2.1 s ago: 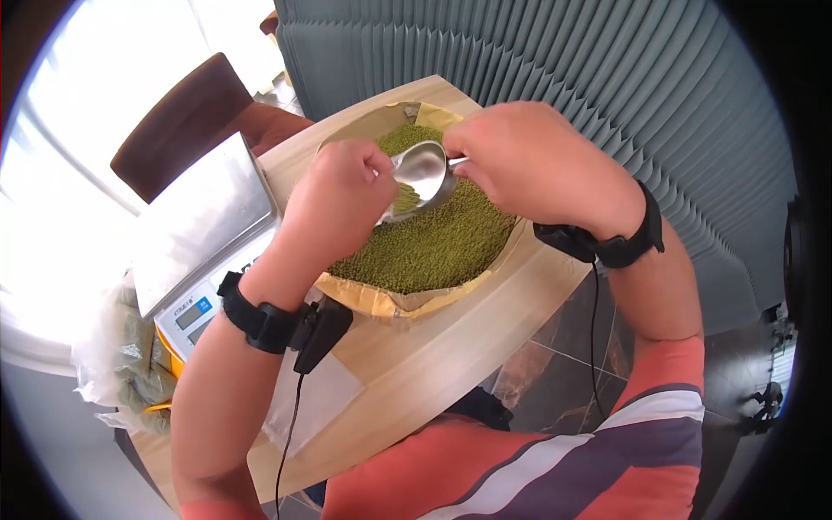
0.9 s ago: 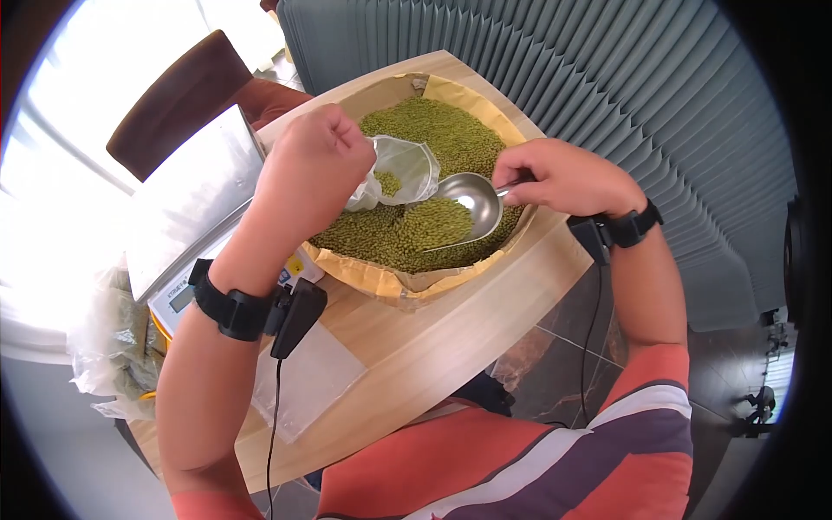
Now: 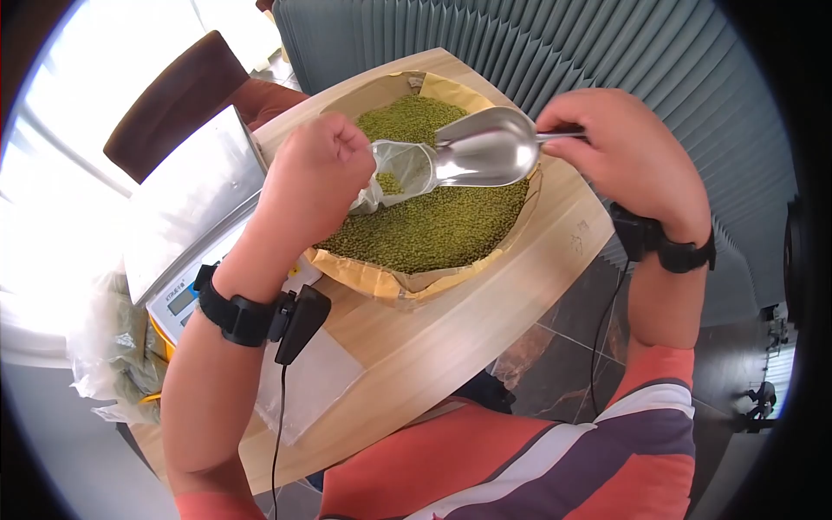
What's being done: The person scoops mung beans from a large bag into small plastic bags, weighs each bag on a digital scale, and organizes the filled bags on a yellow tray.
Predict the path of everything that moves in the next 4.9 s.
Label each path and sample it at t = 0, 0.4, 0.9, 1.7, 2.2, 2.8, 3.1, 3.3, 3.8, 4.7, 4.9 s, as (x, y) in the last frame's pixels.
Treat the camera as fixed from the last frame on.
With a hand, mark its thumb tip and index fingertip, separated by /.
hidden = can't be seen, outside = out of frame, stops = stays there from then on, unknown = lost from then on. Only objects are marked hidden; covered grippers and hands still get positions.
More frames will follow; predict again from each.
metal scoop: (491, 147) (498, 178) (491, 181) stops
clear zip bag of mung beans: (395, 174) (398, 180) (378, 184) (298, 129) (133, 182) (140, 191) stops
left hand: (364, 158)/(356, 160) (363, 182)/(358, 156) (372, 228)/(375, 225) (187, 115)/(177, 121) (67, 192)/(66, 170) (87, 286)/(91, 278) (282, 365)/(279, 369) (274, 364)/(274, 368) (274, 366)/(276, 366) unknown
right hand: (551, 145)/(549, 133) (534, 164)/(528, 153) (471, 184)/(437, 177) (351, 30)/(357, 20) (139, 121)/(146, 117) (142, 245)/(157, 224) (268, 355)/(272, 350) (269, 355)/(274, 352) stops

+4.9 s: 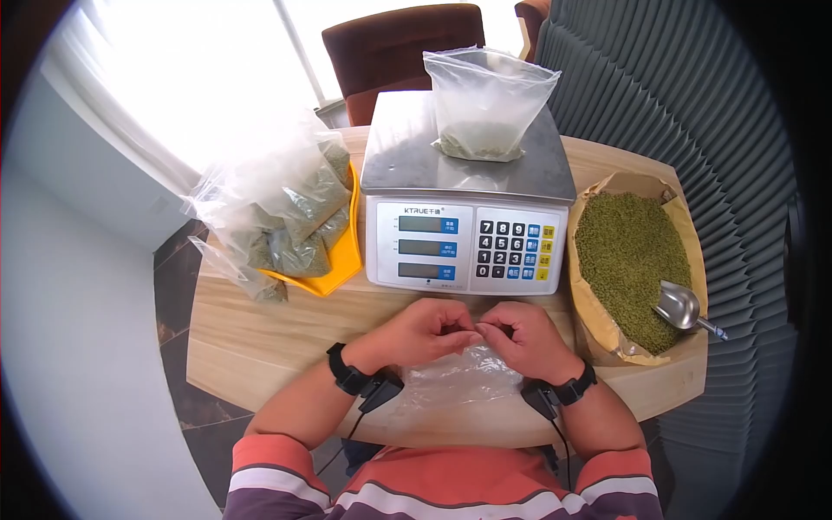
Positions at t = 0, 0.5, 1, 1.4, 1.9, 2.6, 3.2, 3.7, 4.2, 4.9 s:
clear zip bag of mung beans: (486, 107) (486, 107) (486, 107) (501, 109) (356, 136) (295, 305) (330, 320) stops
clear zip bag: (460, 378) (460, 378) (460, 378) (460, 378) (460, 378) (460, 378) (460, 378) (476, 370) (484, 367) (437, 276)
left hand: (475, 341)/(471, 341) (475, 341)/(470, 343) (497, 244)/(502, 213) (497, 73)/(477, 54) (302, 56)/(297, 72) (256, 268)/(257, 271) (377, 282)/(392, 258) (449, 343)/(446, 324) (437, 356)/(437, 351) (365, 263)/(366, 266)
right hand: (483, 330)/(484, 329) (483, 330)/(484, 329) (484, 330)/(484, 329) (487, 332)/(488, 332) (487, 330)/(487, 329) (485, 329)/(486, 331) (485, 330)/(487, 330) (511, 316)/(497, 324) (574, 312)/(524, 323) (510, 333)/(496, 329)

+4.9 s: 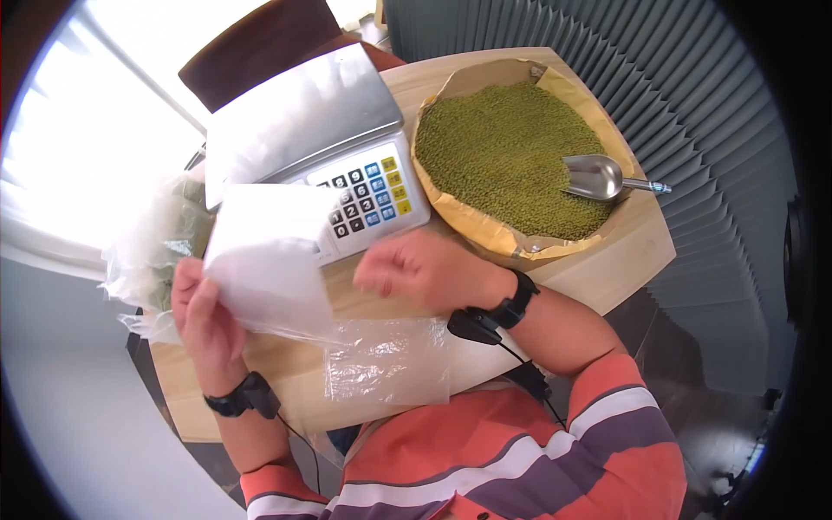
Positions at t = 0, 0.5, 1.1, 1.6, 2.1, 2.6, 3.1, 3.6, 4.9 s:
clear zip bag: (270, 260) (259, 214) (284, 200) (370, 160) (553, 147) (565, 151) (536, 150) (551, 122) (498, 159)
empty clear zip bags: (387, 361) (376, 344) (368, 330) (416, 331) stops
left hand: (207, 278)/(209, 280) (190, 242)/(194, 235) (211, 229)/(213, 219) (284, 183)/(288, 165) (504, 186)/(502, 163) (531, 187)/(534, 177) (498, 152)/(497, 148) (519, 162)/(497, 150) (491, 176)/(479, 179)
right hand: (372, 282)/(366, 282) (397, 344)/(388, 322) (396, 355)/(388, 335) (428, 210)/(417, 208) (537, 154)/(522, 159) (554, 182)/(543, 172) (553, 174)/(566, 186) (570, 149)/(588, 175) (626, 173)/(632, 167)

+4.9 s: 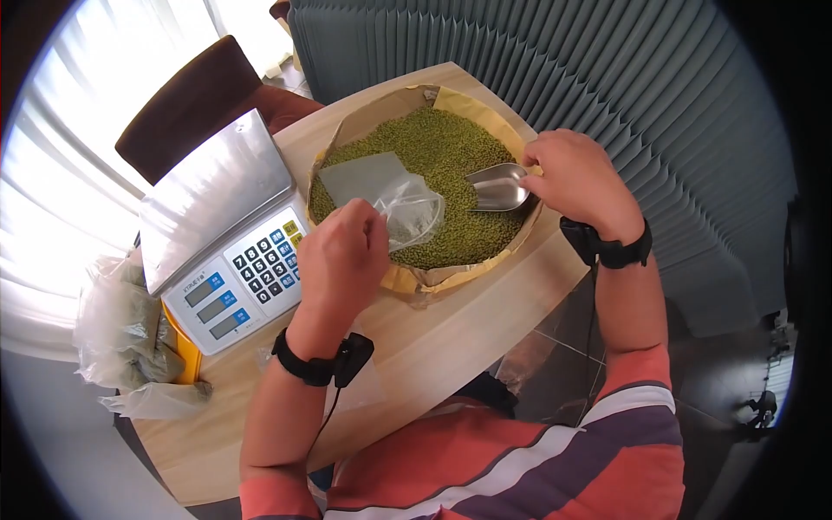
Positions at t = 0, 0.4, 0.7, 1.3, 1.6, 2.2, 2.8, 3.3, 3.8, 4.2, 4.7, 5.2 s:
metal scoop: (501, 187) (502, 187) (500, 181) (523, 182) (489, 211) (486, 205) (447, 196) (468, 181) (465, 229) (492, 215) (446, 185) (498, 196)
clear zip bag: (387, 200) (383, 188) (380, 185) (382, 194) (383, 190) (388, 190) (372, 182) (374, 190) (383, 193) (381, 194) (366, 185) (378, 193)
left hand: (380, 220)/(369, 226) (361, 209)/(359, 212) (362, 210)/(356, 214) (367, 213)/(360, 216) (364, 211)/(356, 215) (372, 214)/(363, 218) (379, 216)/(371, 217) (365, 208)/(361, 215) stops
right hand: (526, 176)/(533, 168) (546, 180)/(551, 182) (542, 165)/(543, 166) (555, 147)/(542, 145) (522, 190)/(512, 184) (522, 187)/(521, 179) (505, 195)/(505, 188) (529, 166)/(523, 158) (502, 215)/(496, 204) (533, 207)/(530, 195) (503, 176)/(503, 167) (541, 189)/(536, 176)

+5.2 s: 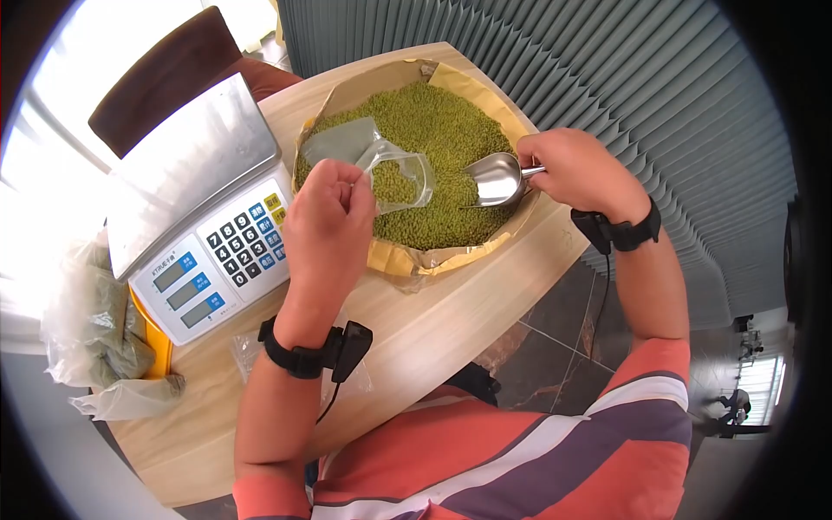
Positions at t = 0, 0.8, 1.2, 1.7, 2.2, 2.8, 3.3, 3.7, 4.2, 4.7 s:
clear zip bag: (374, 166) (399, 160) (391, 133) (402, 136) (415, 128) (274, 285) (267, 346) (258, 341) (107, 166) (100, 198)
left hand: (362, 182)/(356, 188) (360, 156)/(351, 147) (330, 84)/(330, 75) (321, 107)/(306, 104) (315, 81)/(309, 58) (163, 309)/(145, 310) (210, 365)/(201, 362) (194, 351)/(186, 351) (46, 184)/(47, 184) (124, 280)/(132, 286)
right hand: (542, 176)/(538, 163) (456, 137)/(452, 137) (471, 112)/(470, 107) (471, 95)/(474, 94) (488, 62)/(486, 54) (369, 184)/(365, 158) (303, 314)/(291, 302) (294, 293)/(300, 285) (116, 84)/(135, 81) (163, 242)/(178, 230)

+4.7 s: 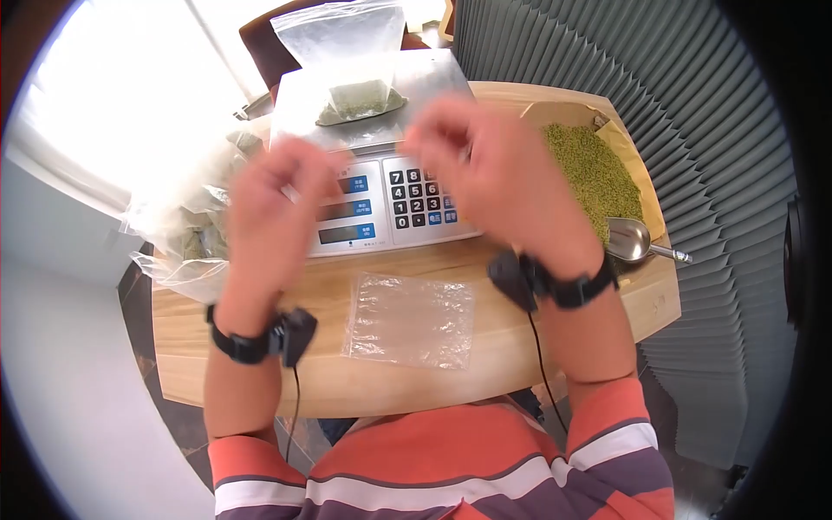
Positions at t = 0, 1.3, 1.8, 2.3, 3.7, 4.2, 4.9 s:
clear zip bag: (348, 62) (348, 62) (348, 62) (348, 62) (349, 39) (174, 159) (187, 230)
left hand: (336, 159)/(332, 170) (400, 294)/(394, 297) (400, 290)/(391, 296) (398, 291)/(392, 296) outside (123, 96)/(122, 104) (148, 212)/(151, 216)
right hand: (414, 148)/(423, 147) (410, 282)/(423, 285) stops

